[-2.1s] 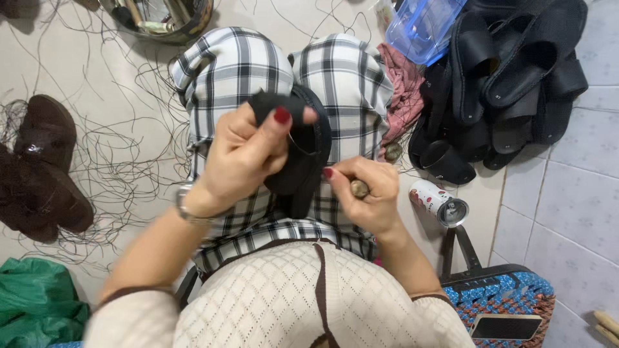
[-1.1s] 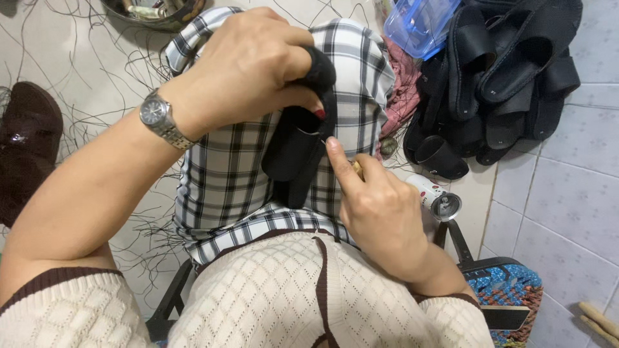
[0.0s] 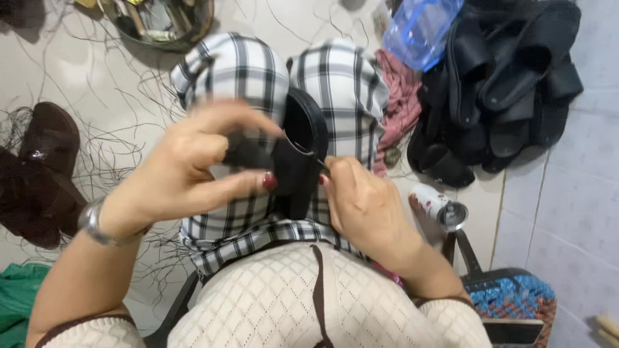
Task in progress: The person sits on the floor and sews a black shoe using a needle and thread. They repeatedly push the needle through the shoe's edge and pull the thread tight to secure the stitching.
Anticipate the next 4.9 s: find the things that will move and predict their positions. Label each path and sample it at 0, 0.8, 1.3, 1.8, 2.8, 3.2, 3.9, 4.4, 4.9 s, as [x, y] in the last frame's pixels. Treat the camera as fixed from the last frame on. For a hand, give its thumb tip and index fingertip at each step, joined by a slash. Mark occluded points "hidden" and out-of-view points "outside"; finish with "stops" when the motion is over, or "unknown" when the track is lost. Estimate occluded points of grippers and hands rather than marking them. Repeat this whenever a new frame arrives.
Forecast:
wooden-handled sewing awl: [329, 170] [356, 183] [374, 192] [511, 171] [361, 158] [354, 171] [336, 171] [326, 174] [380, 192]
black sewing thread: hidden hidden hidden [243, 119] hidden hidden hidden [300, 148] [347, 174]
left hand: [268, 179]/[217, 178] [280, 166]/[277, 141] [279, 157]/[282, 126] [112, 68]/[72, 99] [262, 88]/[292, 102] [281, 105]/[249, 65] [303, 132]/[290, 98] [274, 160]/[275, 159] [273, 149]/[274, 149]
right hand: [329, 177]/[332, 171] [380, 214]/[362, 180] [350, 202]/[347, 202] [523, 169]/[484, 133] [346, 155]/[342, 139] [358, 179]/[329, 154] [328, 176]/[341, 152] [317, 181]/[328, 165] [393, 216]/[378, 193]

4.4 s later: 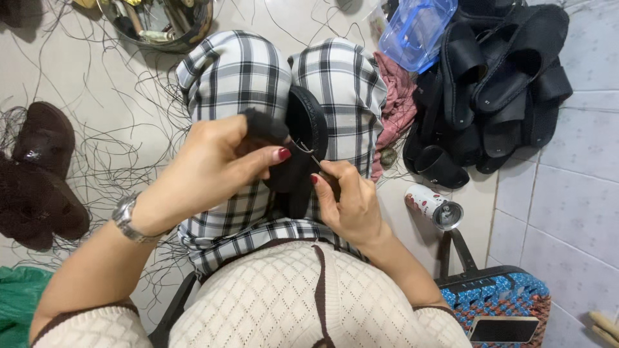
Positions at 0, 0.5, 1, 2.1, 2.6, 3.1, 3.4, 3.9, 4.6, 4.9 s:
black slide sandal: [299, 151] [300, 148] [303, 148] [299, 150] [299, 150] [286, 142] [289, 150] [288, 149] [300, 144] [297, 139]
wooden-handled sewing awl: [327, 174] [380, 190] [380, 180] [361, 186] [362, 171] [321, 167] [373, 157] [346, 173] [332, 170] [324, 158]
black sewing thread: [302, 147] [348, 172] [338, 162] hidden hidden hidden hidden hidden hidden hidden
left hand: [277, 159]/[278, 157] [277, 147]/[277, 147] [280, 153]/[285, 134] [257, 160]/[250, 166] [271, 95]/[301, 100] [276, 188]/[257, 211] [223, 198]/[220, 193] [285, 149]/[276, 121] [320, 137]/[291, 103] [319, 127]/[283, 96]
right hand: [318, 180]/[328, 165] [393, 214]/[378, 191] [375, 171]/[368, 162] [342, 173]/[342, 151] [332, 155]/[335, 164] [314, 145]/[312, 113] [349, 158]/[347, 122] [345, 181]/[318, 160] [339, 185]/[327, 159] [333, 174]/[323, 153]

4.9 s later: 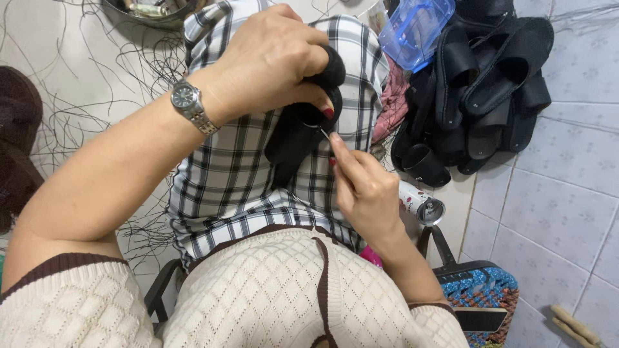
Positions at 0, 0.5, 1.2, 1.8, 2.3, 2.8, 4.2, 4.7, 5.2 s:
wooden-handled sewing awl: [333, 144] [332, 139] [328, 161] [353, 172] [379, 184] [502, 180] [324, 146] [334, 153] [342, 160]
left hand: [327, 112]/[294, 76] [327, 104]/[289, 68] [297, 146]/[273, 152] [311, 150]/[300, 111] [291, 143]/[294, 107] [145, 68]/[139, 51] [278, 193]/[275, 198] [166, 151]/[187, 135] [272, 110]/[232, 100]
right hand: [340, 161]/[334, 138] [334, 146]/[334, 127] [321, 167]/[330, 155] [374, 205]/[355, 166] [353, 197]/[352, 198] [485, 139]/[507, 152] [315, 132]/[319, 90] [353, 225]/[330, 209] [346, 171]/[325, 145]

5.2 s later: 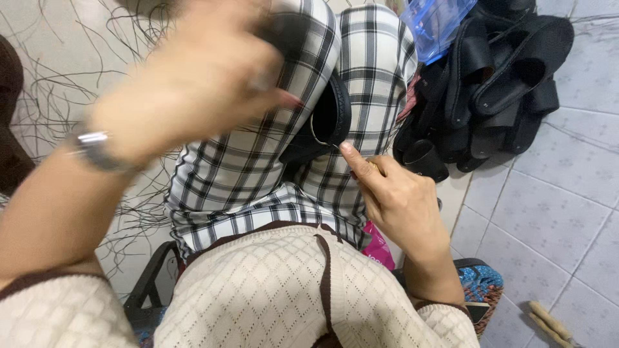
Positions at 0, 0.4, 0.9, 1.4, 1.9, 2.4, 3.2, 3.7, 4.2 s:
wooden-handled sewing awl: [362, 161] [346, 150] [347, 152] [350, 162] [349, 162] [386, 198] [338, 198] [353, 183] [367, 169]
left hand: [292, 102]/[249, 89] [343, 114]/[321, 82] [351, 116]/[319, 79] [300, 148]/[270, 160] [315, 167]/[320, 163] [291, 154]/[322, 117] [292, 187]/[293, 183] [215, 114]/[210, 100] [321, 165]/[318, 178]
right hand: [364, 173]/[346, 145] [352, 170]/[345, 139] [347, 163]/[346, 145] [347, 168]/[351, 156] [343, 162]/[352, 157] [361, 208]/[374, 160] [330, 184]/[319, 178] [450, 152]/[466, 141] [338, 155]/[336, 162]

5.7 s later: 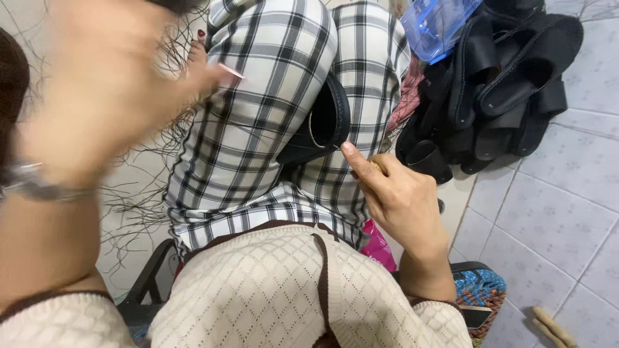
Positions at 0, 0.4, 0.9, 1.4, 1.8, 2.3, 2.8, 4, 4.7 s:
wooden-handled sewing awl: [368, 163] [350, 144] [347, 143] [352, 154] [349, 154] [349, 158] [345, 161] [381, 179] [403, 170]
left hand: [270, 92]/[218, 90] [349, 112]/[322, 87] [342, 116]/[314, 80] [296, 163]/[287, 169] [312, 158]/[295, 164] [315, 155]/[317, 145] [316, 150]/[307, 151] [286, 151]/[292, 140] [271, 146]/[285, 134]
right hand: [368, 167]/[347, 146] [357, 168]/[351, 136] [350, 159]/[346, 144] [352, 160]/[355, 153] [351, 155]/[351, 148] [353, 161]/[352, 148] [349, 167]/[339, 150] [359, 183]/[347, 171] [395, 154]/[399, 133]

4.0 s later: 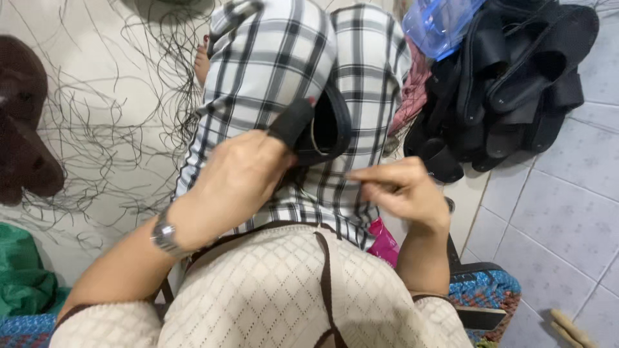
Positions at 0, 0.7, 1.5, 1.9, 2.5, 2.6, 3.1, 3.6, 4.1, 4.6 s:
wooden-handled sewing awl: [381, 186] [403, 177] [383, 167] [374, 163] [374, 170] [356, 156] [350, 154] [351, 158] [362, 165] [372, 171]
left hand: [287, 159]/[292, 148] [272, 154]/[286, 142] [203, 89]/[189, 79] [208, 59]/[165, 21] [353, 117]/[317, 97] [353, 114]/[315, 98] [335, 128]/[309, 118] [313, 161]/[310, 164] [312, 152]/[299, 148] [303, 165]/[302, 162]
right hand: [359, 190]/[348, 178] [395, 160]/[398, 140] [367, 221]/[344, 214] [371, 165]/[350, 147] [372, 182]/[353, 144] [365, 175]/[351, 145] [350, 169]/[351, 147] [352, 161]/[353, 153] [386, 183]/[376, 158] [377, 182]/[350, 145]

